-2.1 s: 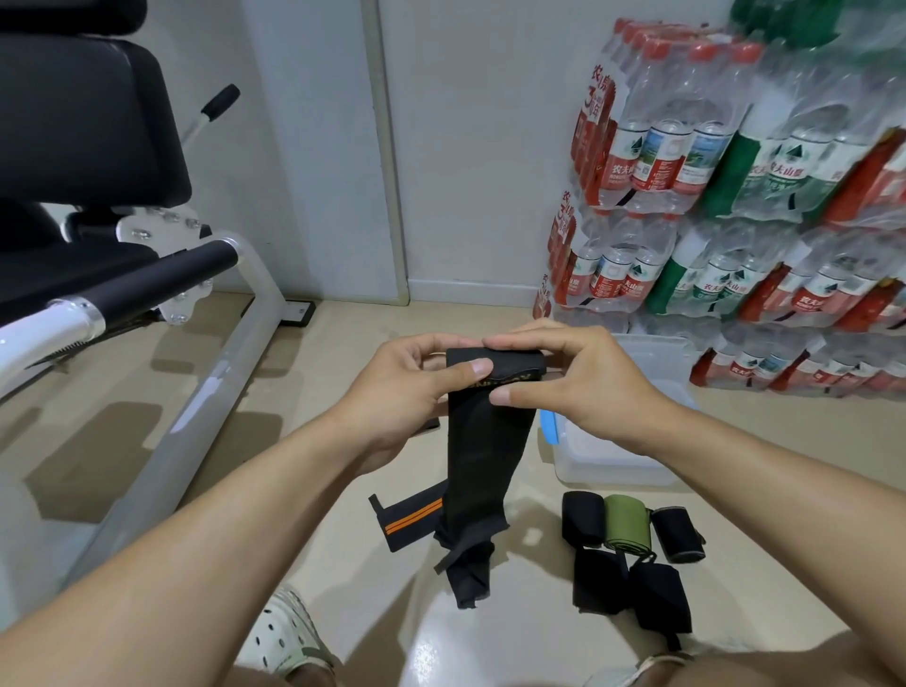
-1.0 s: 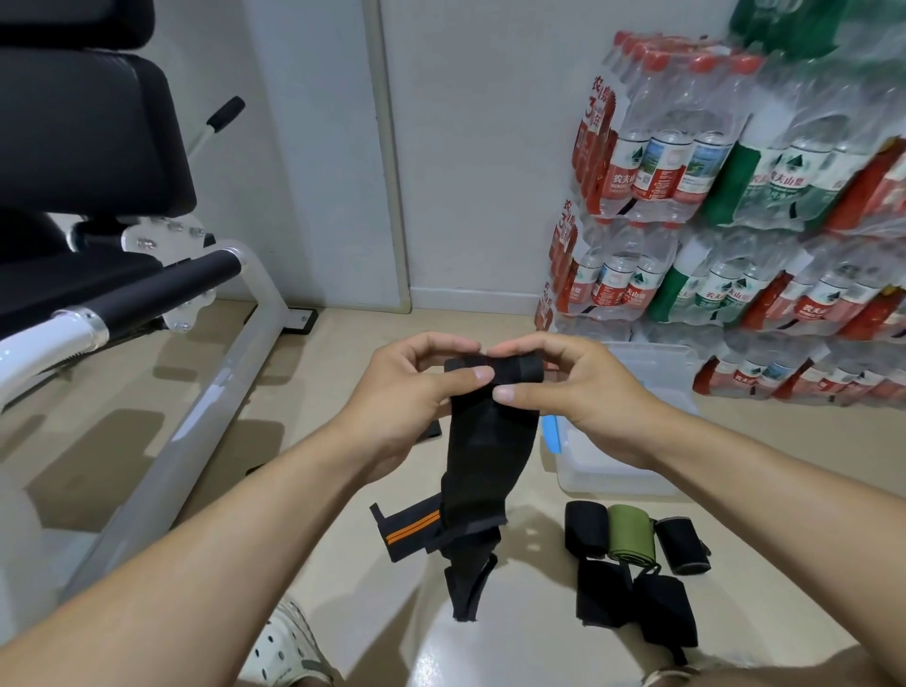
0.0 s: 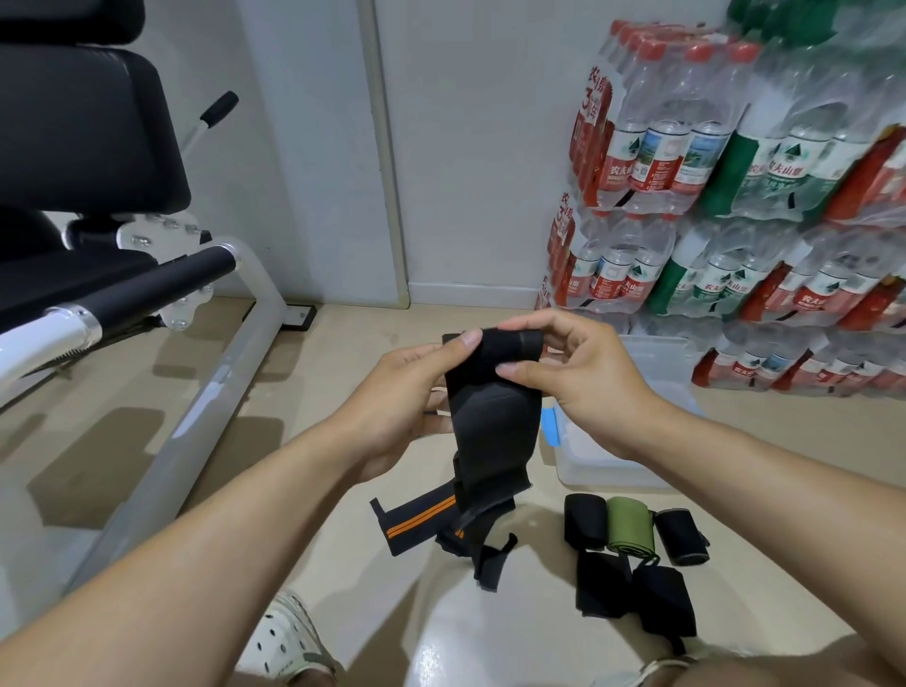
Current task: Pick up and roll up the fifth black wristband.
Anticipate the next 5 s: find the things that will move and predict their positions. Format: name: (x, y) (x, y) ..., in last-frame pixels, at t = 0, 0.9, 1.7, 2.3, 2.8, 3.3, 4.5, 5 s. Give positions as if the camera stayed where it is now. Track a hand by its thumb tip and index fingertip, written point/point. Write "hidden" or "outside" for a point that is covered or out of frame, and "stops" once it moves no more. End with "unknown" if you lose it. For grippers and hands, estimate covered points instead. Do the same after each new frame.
left hand: (479, 340)/(496, 362) (494, 372)/(476, 357) (499, 376)/(501, 370) (474, 346)/(503, 353) (491, 387)/(472, 347) (490, 404)/(476, 348) (476, 396)/(472, 342) (461, 404)/(463, 338)
right hand: (502, 369)/(501, 330) (505, 384)/(499, 335) (498, 387)/(501, 347) (484, 388)/(489, 356) (497, 391)/(491, 341) (491, 395)/(481, 348) (498, 375)/(490, 316) (468, 370)/(474, 332)

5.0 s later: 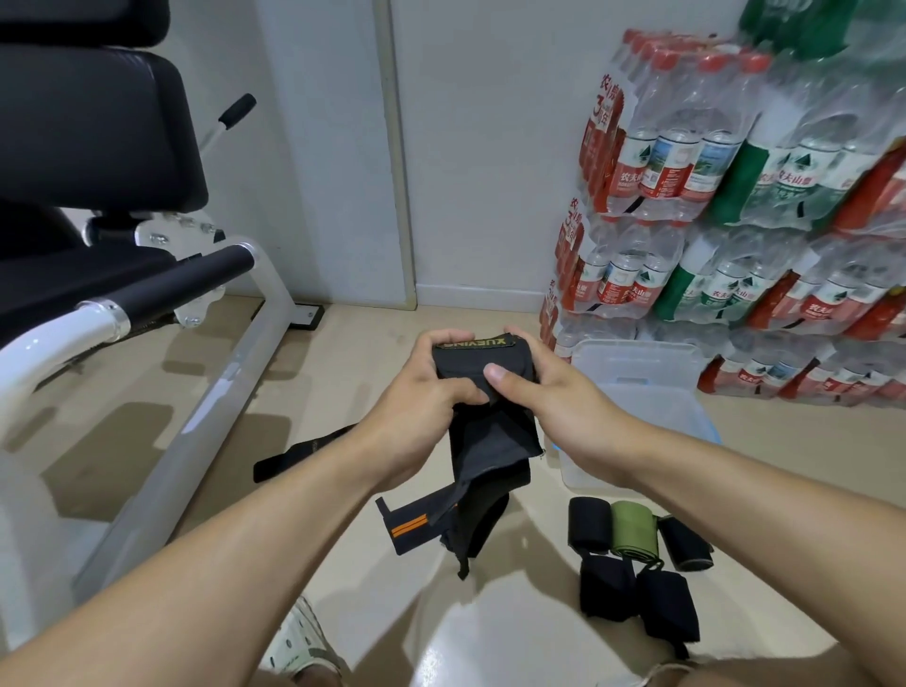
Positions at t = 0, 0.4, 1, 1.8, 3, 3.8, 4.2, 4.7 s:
black wristband with yellow lettering: (488, 397) (491, 386) (493, 386) (490, 382) (471, 387) (482, 383) stops
left hand: (474, 403)/(477, 339) (495, 393)/(482, 323) (482, 368)/(487, 340) (492, 364)/(480, 357) (458, 409)/(472, 341) (491, 371)/(473, 338) (484, 380)/(471, 337) (474, 335)/(487, 344)
right hand: (482, 370)/(487, 333) (493, 383)/(503, 333) (505, 390)/(508, 343) (500, 380)/(500, 319) (494, 360)/(483, 327) (497, 337)/(520, 308) (475, 362)/(480, 334) (496, 396)/(496, 333)

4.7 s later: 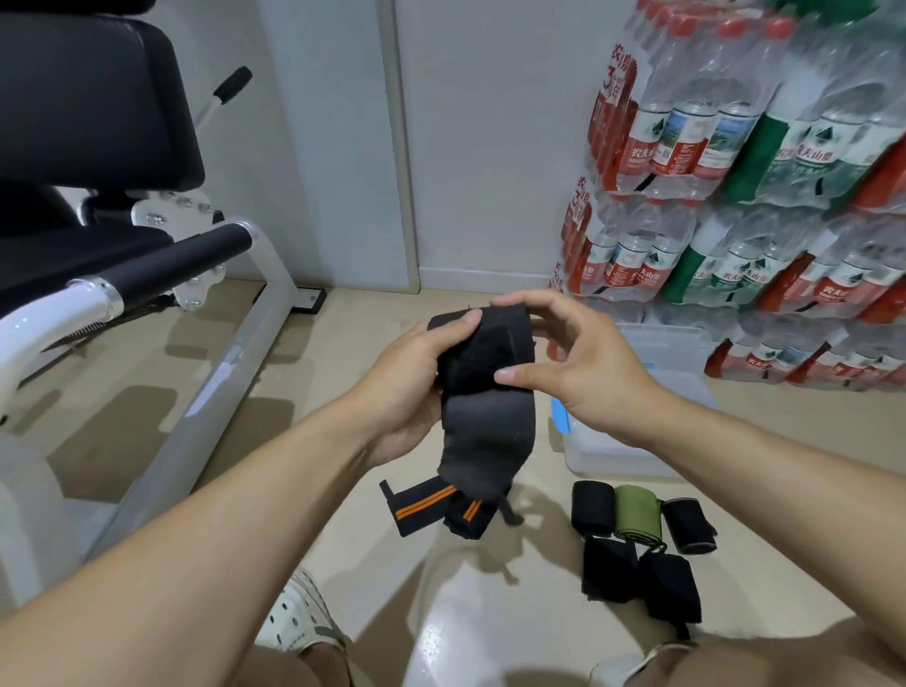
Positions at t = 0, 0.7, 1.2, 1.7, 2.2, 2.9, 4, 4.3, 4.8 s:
black wristband with yellow lettering: (486, 368) (478, 364) (477, 355) (482, 360) (485, 359) (505, 364) (508, 412) (509, 415) (496, 402)
left hand: (479, 316)/(492, 326) (479, 346)/(478, 325) (477, 335)/(498, 334) (498, 378)/(481, 316) (495, 347)/(486, 338) (517, 398)/(505, 322) (504, 461)/(513, 332) (507, 464)/(509, 339) (500, 398)/(471, 355)
right hand: (501, 379)/(501, 314) (510, 345)/(495, 323) (506, 374)/(500, 320) (511, 338)/(489, 339) (513, 379)/(516, 321) (505, 353)/(488, 351) (507, 453)/(494, 357) (509, 457)/(484, 371) (506, 427)/(492, 366)

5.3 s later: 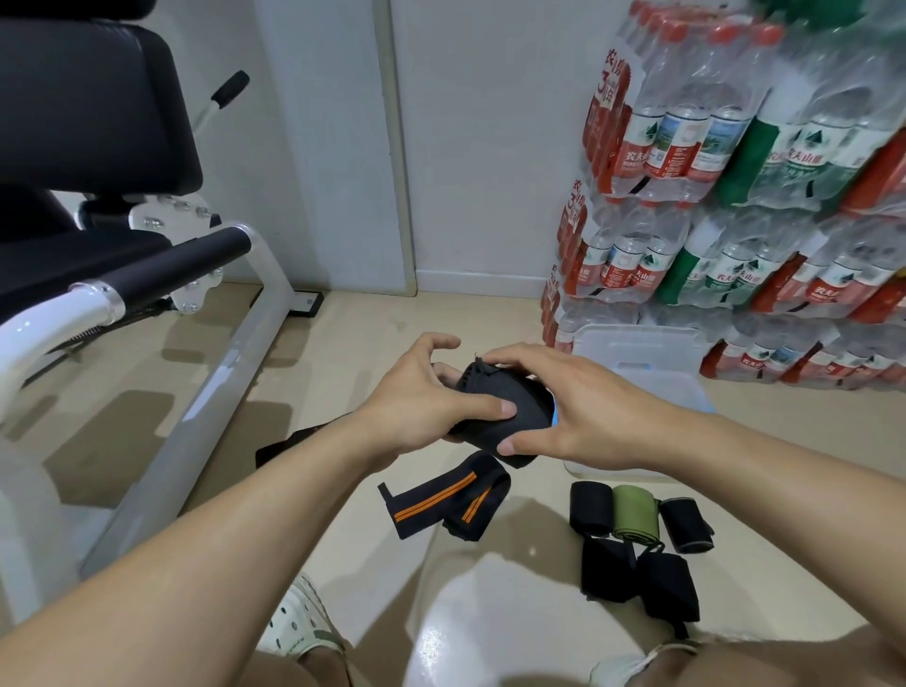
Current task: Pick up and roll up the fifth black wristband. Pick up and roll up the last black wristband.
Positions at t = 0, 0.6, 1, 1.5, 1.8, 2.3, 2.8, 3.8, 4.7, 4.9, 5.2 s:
black wristband with yellow lettering: (504, 407) (517, 396) (633, 417) (744, 529) (729, 568) (709, 573) (714, 581) (703, 574) stops
black wristband with orange stripes: (452, 492) (452, 492) (452, 492) (452, 492) (452, 492) (452, 492) (452, 492) (452, 492) (452, 492) (448, 459) (471, 497)
black wristband with grey lettering: (294, 443) (294, 443) (294, 443) (294, 443) (294, 443) (294, 443) (294, 443) (294, 443) (294, 443) (382, 393) (398, 418)
left hand: (510, 414)/(465, 348) (524, 387)/(463, 326) (599, 418)/(546, 366) (668, 506)/(646, 439) (643, 511)/(625, 454) (614, 504)/(600, 458) (586, 492)/(569, 457) (353, 451)/(337, 433) (364, 464)/(352, 429) (365, 470)/(353, 438) (370, 504)/(356, 497)
right hand: (499, 446)/(479, 357) (513, 435)/(493, 341) (622, 445)/(622, 369) (734, 559)/(738, 520) (712, 591)/(728, 573) (697, 592)/(715, 575) (704, 548)/(739, 549) (432, 489)/(412, 450) (431, 508)/(419, 471) (437, 511)/(424, 474) (448, 523)/(454, 506)

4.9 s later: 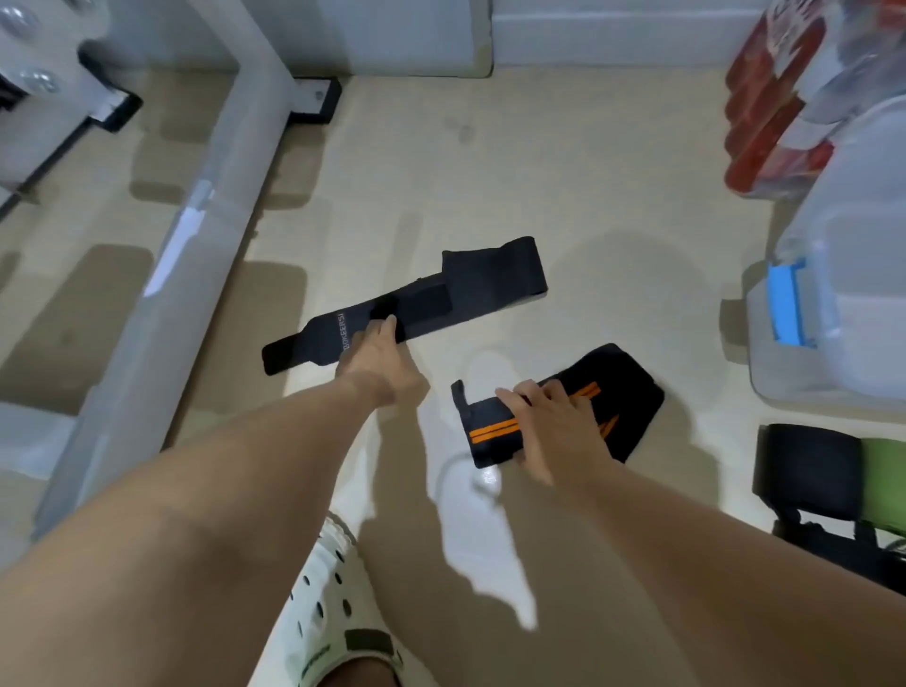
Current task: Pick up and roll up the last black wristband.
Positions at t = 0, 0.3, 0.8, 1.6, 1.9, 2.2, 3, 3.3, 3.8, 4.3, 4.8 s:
black wristband with orange stripes: (566, 404) (600, 474) (593, 478) (655, 332) (775, 383) (687, 426) (703, 272) (633, 294) (652, 270) (721, 366) (771, 417)
black wristband with grey lettering: (413, 305) (456, 357) (447, 375) hidden hidden hidden hidden hidden hidden hidden hidden
left hand: (412, 374)/(392, 324) (421, 427)/(401, 414) (390, 479)/(356, 438) (450, 286)/outside unknown
right hand: (523, 442)/(503, 384) (541, 465)/(551, 438) (564, 455)/(572, 451) (788, 367)/(834, 298) unknown

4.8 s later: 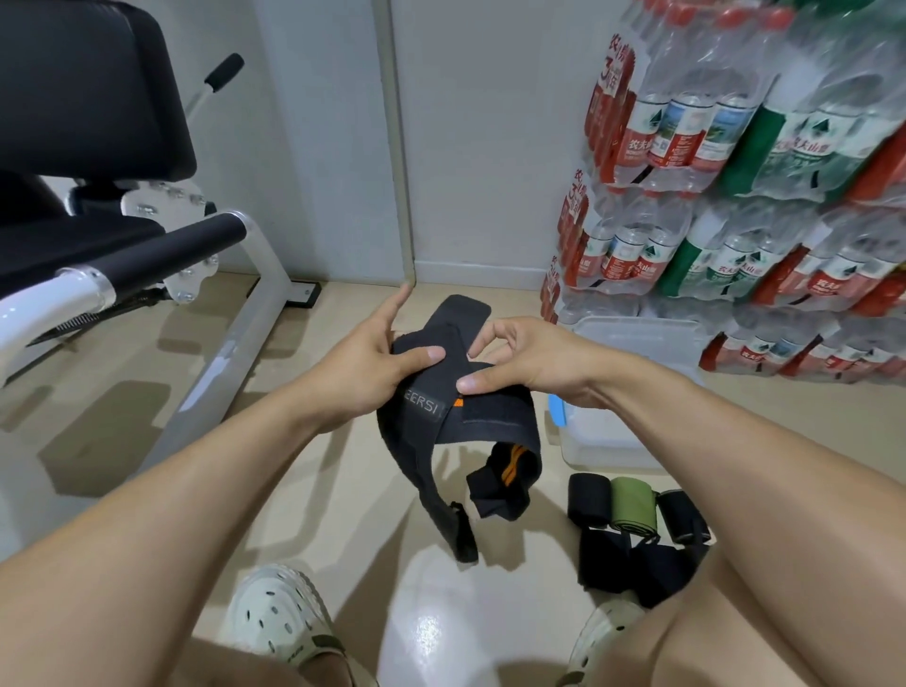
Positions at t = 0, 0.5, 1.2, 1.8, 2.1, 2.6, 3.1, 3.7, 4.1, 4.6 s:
black wristband with orange stripes: (498, 425) (479, 385) (510, 431) (503, 372) (504, 399) (482, 395) (492, 419) (412, 353) (421, 360) (435, 329)
black wristband with grey lettering: (420, 404) (352, 399) (417, 405) (452, 438) (452, 440) (431, 439) (435, 438) (462, 415) (491, 419) (472, 402)
left hand: (438, 349)/(409, 278) (362, 343)/(317, 284) (413, 351)/(376, 294) (448, 422)/(469, 394) (449, 405)/(459, 378) (442, 408)/(454, 368) (442, 345)/(460, 371) (388, 295)/(405, 312) (396, 289)/(414, 301) (458, 368)/(438, 330)
right hand: (458, 397)/(468, 363) (531, 385)/(546, 382) (500, 377)/(502, 360) (482, 372)/(482, 319) (468, 342)/(453, 336) (427, 361)/(420, 324) (431, 338)/(436, 338) (456, 325)/(462, 320) (454, 320)/(446, 329) (478, 283)/(477, 292)

